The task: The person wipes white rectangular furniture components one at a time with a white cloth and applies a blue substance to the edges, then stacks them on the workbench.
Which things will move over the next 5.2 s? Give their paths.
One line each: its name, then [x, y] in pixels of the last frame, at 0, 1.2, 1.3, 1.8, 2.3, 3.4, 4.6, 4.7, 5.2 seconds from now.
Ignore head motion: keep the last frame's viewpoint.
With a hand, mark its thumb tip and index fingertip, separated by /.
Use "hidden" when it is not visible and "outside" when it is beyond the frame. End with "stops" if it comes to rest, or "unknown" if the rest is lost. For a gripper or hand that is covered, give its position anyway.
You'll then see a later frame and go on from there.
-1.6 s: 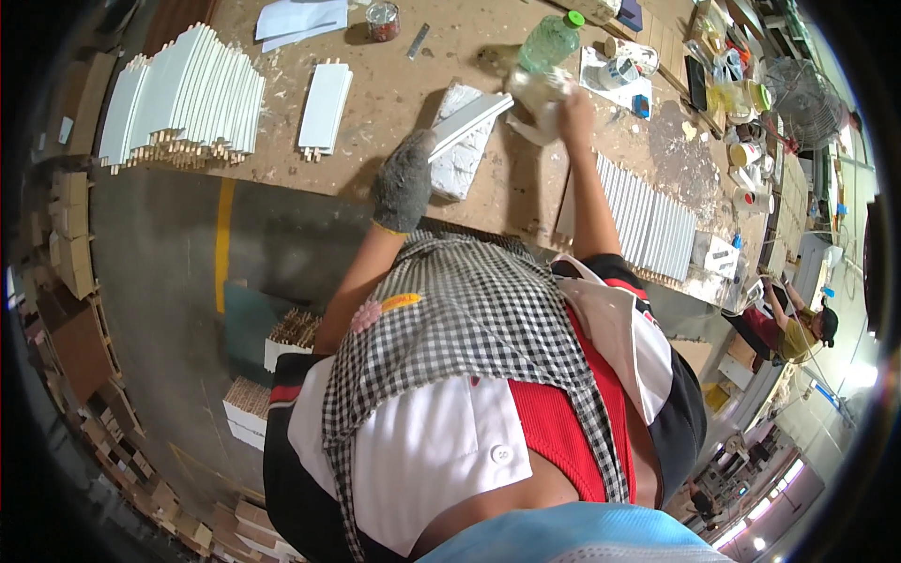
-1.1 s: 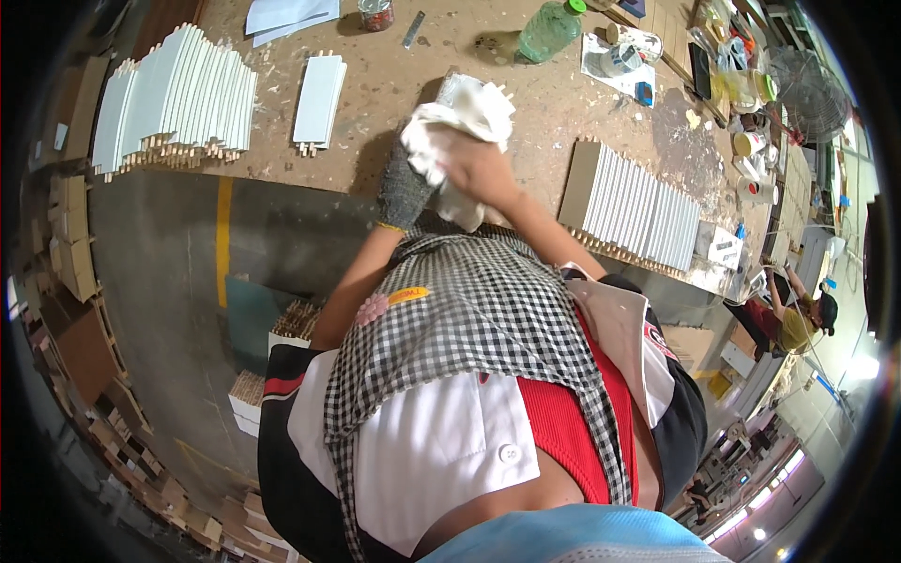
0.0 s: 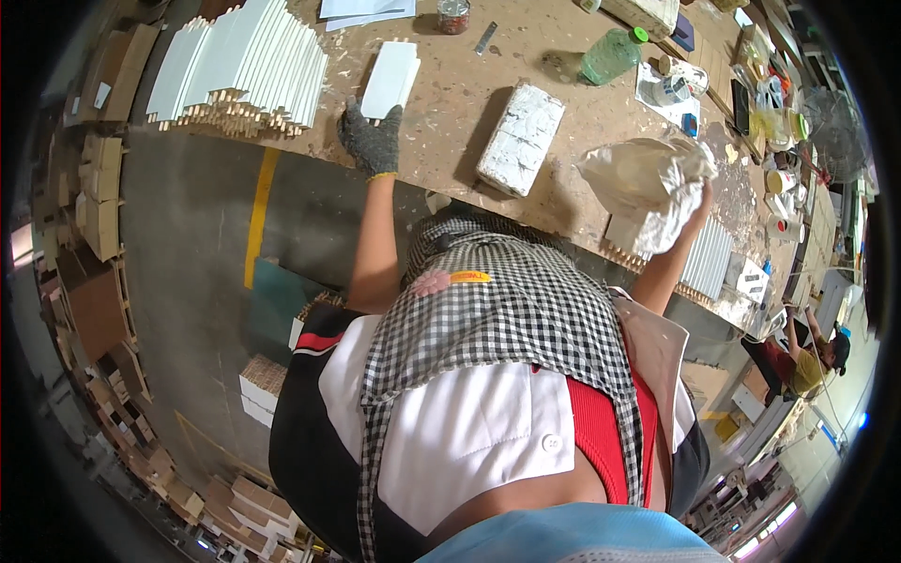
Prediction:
white cloth: [650, 183] [674, 221] [648, 198] [491, 154] [535, 166] [630, 149] [575, 90] [586, 109] [650, 25]
white doweled slats: hidden [544, 128] [513, 112] [523, 105] [549, 90] [529, 116] [522, 122] stops
left hand: [403, 107]/[355, 97] [522, 149]/[514, 132] [489, 133]/[480, 117] [491, 158]/[480, 133] [521, 134]/[507, 99] [494, 150]/[497, 132] [524, 163]/[489, 123] [520, 166]/[484, 125] [516, 166]/[481, 124]
right hand: [705, 184]/[693, 169] [733, 230]/[712, 187] [706, 185]/[679, 154] [488, 157]/[476, 135] [559, 139]/[549, 131] [668, 137]/[649, 117] [554, 98]/[549, 83] [597, 75]/[597, 70] [627, 33]/[641, 16]

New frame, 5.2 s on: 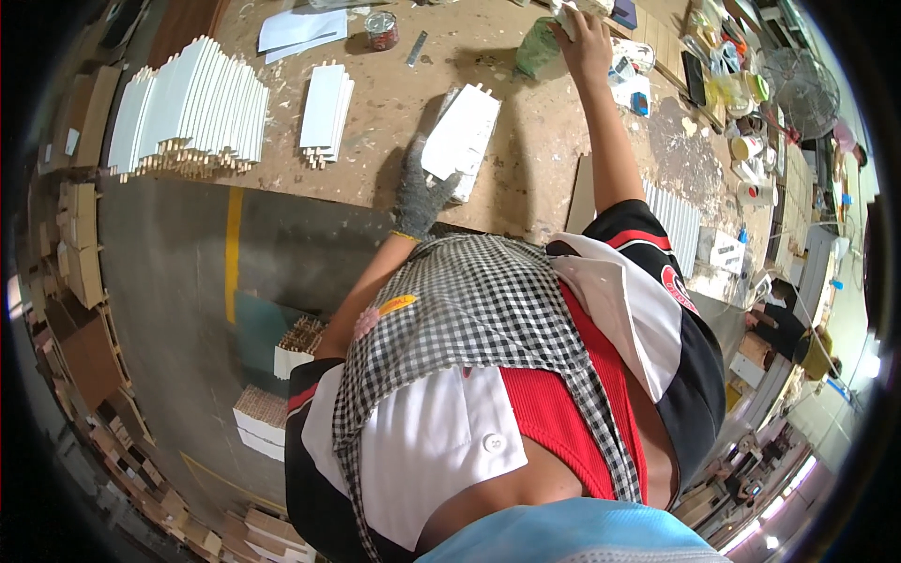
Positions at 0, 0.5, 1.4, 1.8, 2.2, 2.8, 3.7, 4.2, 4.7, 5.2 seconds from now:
white cloth: [580, 14] [580, 65] [508, 141] [508, 125] [498, 134] [506, 116] [662, 285] [619, 257] [547, 178] [514, 132]
green plastic bottle: [539, 46] [602, 14] [541, 54] stops
white doweled slats: [459, 132] [451, 133] [448, 125] [440, 136] [445, 120] [449, 130] [312, 109] stops
white doweled slats: hidden hidden hidden hidden hidden hidden [570, 186] [510, 173] [418, 125] [442, 126]
left hand: [459, 176]/[421, 140] [462, 176]/[425, 139] [459, 172]/[431, 142] [461, 177]/[427, 147] [454, 171]/[434, 146] [467, 172]/[432, 126] [561, 224]/[549, 201] [508, 196]/[488, 180] [403, 156]/[382, 133] [449, 172]/[406, 131]
right hand: [558, 26]/[569, 6] [634, 47]/[627, 40] [460, 170]/[447, 146] [487, 146]/[470, 123] [462, 178]/[437, 163] [502, 109]/[499, 92] [709, 281]/[695, 248] [670, 246]/[648, 220] [573, 135]/[548, 136] [455, 126]/[448, 102]

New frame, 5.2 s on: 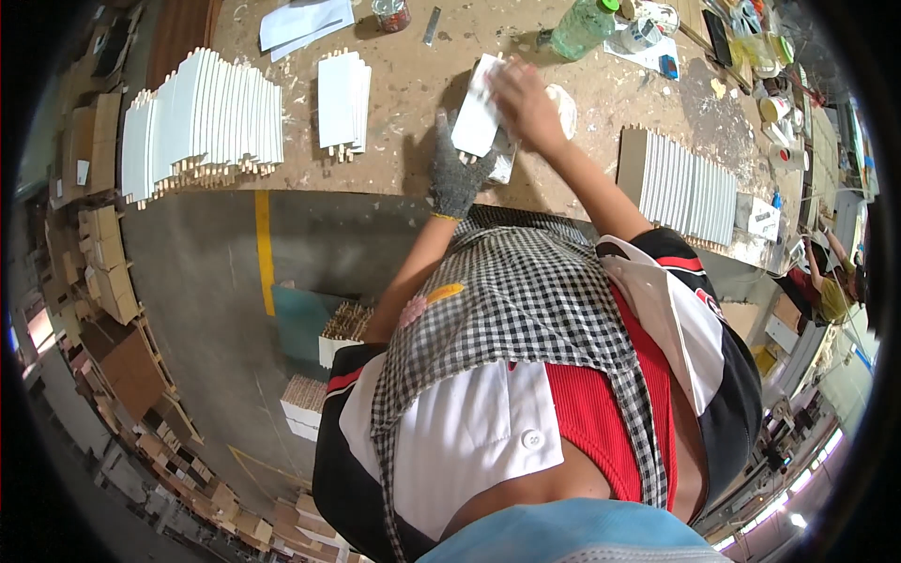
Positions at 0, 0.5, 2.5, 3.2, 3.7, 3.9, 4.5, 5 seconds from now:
white cloth: [555, 111] [557, 103] [573, 94] [574, 105] [521, 193] [598, 176] [592, 129] [585, 104]
white doweled slats: [480, 107] [487, 107] [495, 114] [495, 110] [501, 113] [502, 109] [507, 128] [496, 119]
left hand: [491, 154]/[443, 115] [494, 161]/[464, 128] [504, 168]/[466, 134] [494, 168]/[453, 132] [495, 165]/[461, 128] [504, 161]/[462, 122] [482, 165]/[445, 121] [478, 155]/[444, 121]
right hand: [493, 106]/[484, 82] [564, 67]/[565, 73] [650, 81]/[661, 70] [572, 94]/[570, 77] [542, 190]/[527, 177] [607, 155]/[589, 147] [590, 111]/[584, 104] [598, 92]/[597, 99]

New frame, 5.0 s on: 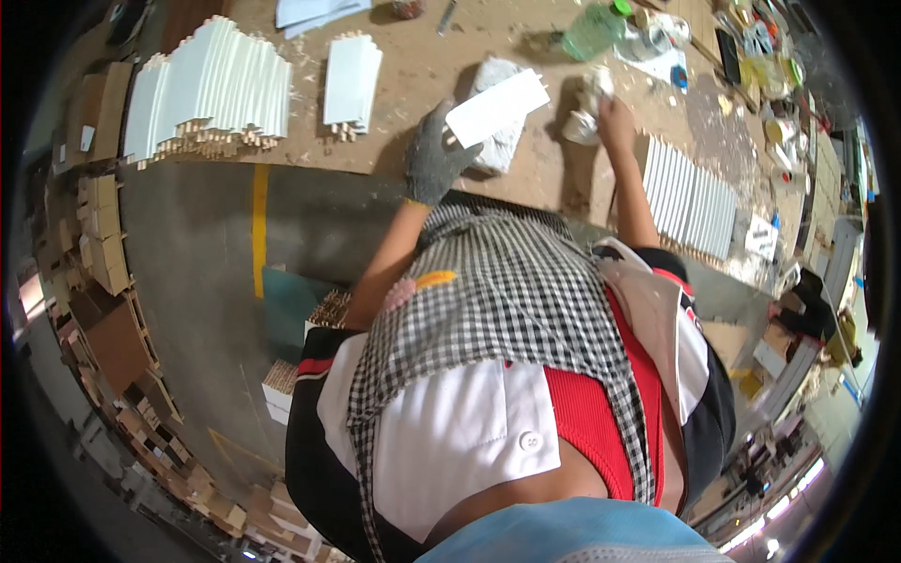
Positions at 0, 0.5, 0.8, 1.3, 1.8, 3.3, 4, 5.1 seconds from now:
white cloth: [587, 107] [658, 165] [726, 219] [705, 218] [683, 163] [497, 77] [529, 134] [558, 70]
white doweled slats: [496, 108] [353, 78] [343, 79] stops
white doweled slats: hidden hidden hidden [588, 156] [545, 116] [476, 124] [498, 114] [484, 104]
left hand: [474, 144]/[445, 106] [374, 116]/[325, 110] [578, 159]/[577, 129] [599, 178]/[584, 154] [531, 138]/[526, 115] [438, 120]/[468, 112] [490, 164]/[473, 123] [471, 150]/[433, 108]
right hand: [602, 97]/[600, 105] [677, 166]/[665, 155] [729, 225]/[730, 207] [709, 222]/[708, 202] [687, 161]/[686, 140] [491, 98]/[491, 74] [546, 138]/[536, 117] [572, 86]/[572, 79]

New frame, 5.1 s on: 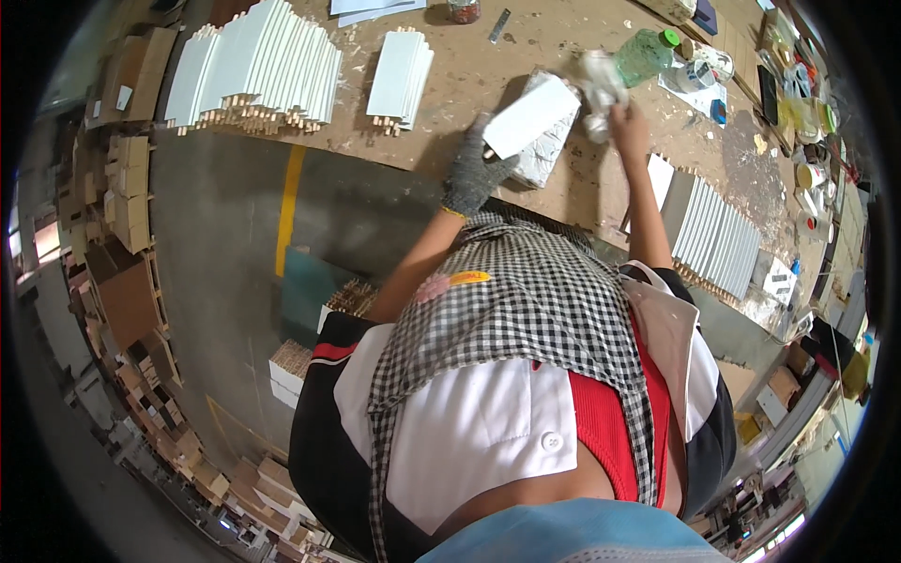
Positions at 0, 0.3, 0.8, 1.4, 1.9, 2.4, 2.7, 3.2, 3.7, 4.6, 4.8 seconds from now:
white cloth: [601, 93] [672, 141] [750, 260] [705, 225] [555, 123] [585, 112] [593, 113] [610, 124] [660, 34] [653, 49] [655, 61]
green plastic bottle: [642, 58] [642, 58] [642, 58] [642, 58] [642, 58] [642, 58] [642, 58] [642, 58] [636, 60] [625, 49] [623, 49]
white doweled slats: [529, 117] [395, 69] [388, 71] stops
white doweled slats: [657, 183] [657, 183] [657, 183] [625, 178] [525, 134] [526, 139] [528, 135] [543, 128] [542, 131] [533, 127] [524, 128]
left hand: [513, 158]/[482, 115] [413, 108]/[363, 97] [627, 214]/[634, 190] [588, 200]/[595, 182] [524, 164]/[510, 122] [538, 173]/[510, 130] [532, 172]/[496, 125] [536, 173]/[498, 122] [535, 172]/[499, 121] [519, 182]/[473, 126] [523, 179]/[483, 131]
right hand: [612, 110]/[613, 103] [686, 150]/[677, 136] [762, 277]/[764, 243] [723, 225]/[717, 195] [561, 124]/[557, 119] [538, 137]/[537, 107] [543, 133]/[542, 106] [635, 95]/[634, 91] [650, 40]/[662, 26] [643, 28]/[657, 15] [640, 63]/[649, 48]

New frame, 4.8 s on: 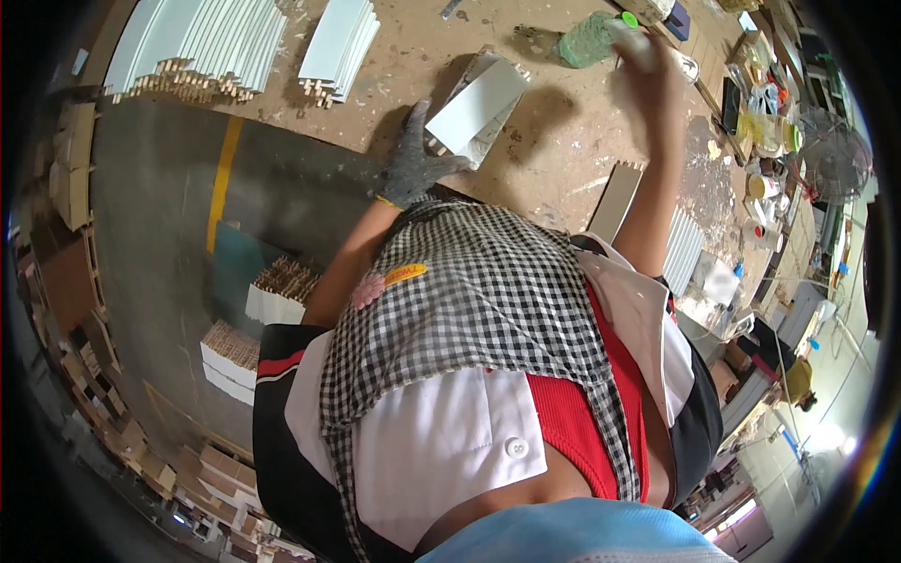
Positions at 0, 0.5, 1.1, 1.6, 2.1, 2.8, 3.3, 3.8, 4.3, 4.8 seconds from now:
white cloth: [631, 59] [520, 130] [528, 117] [496, 134] [543, 120] [528, 124] [546, 119] [577, 131] [627, 233] [618, 344]
white doweled slats: [476, 106] [489, 94] [473, 97] [503, 94] [496, 107] [476, 124] [490, 112] [461, 101] [343, 38] [343, 38]
left hand: [467, 159]/[432, 105] [472, 148]/[453, 107] [473, 149]/[446, 105] [452, 133]/[440, 100] [455, 131]/[443, 92] [463, 159]/[437, 109] [473, 163]/[437, 101] [443, 147]/[410, 95] [367, 83]/[314, 51] [606, 223]/[594, 189]
right hand: [613, 58]/[627, 45] [460, 137]/[452, 120] [554, 85]/[553, 77] [472, 136]/[460, 110] [566, 100]/[565, 81] [490, 125]/[487, 103] [556, 100]/[558, 96] [600, 120]/[597, 112] [690, 248]/[672, 206] [660, 387]/[640, 359]

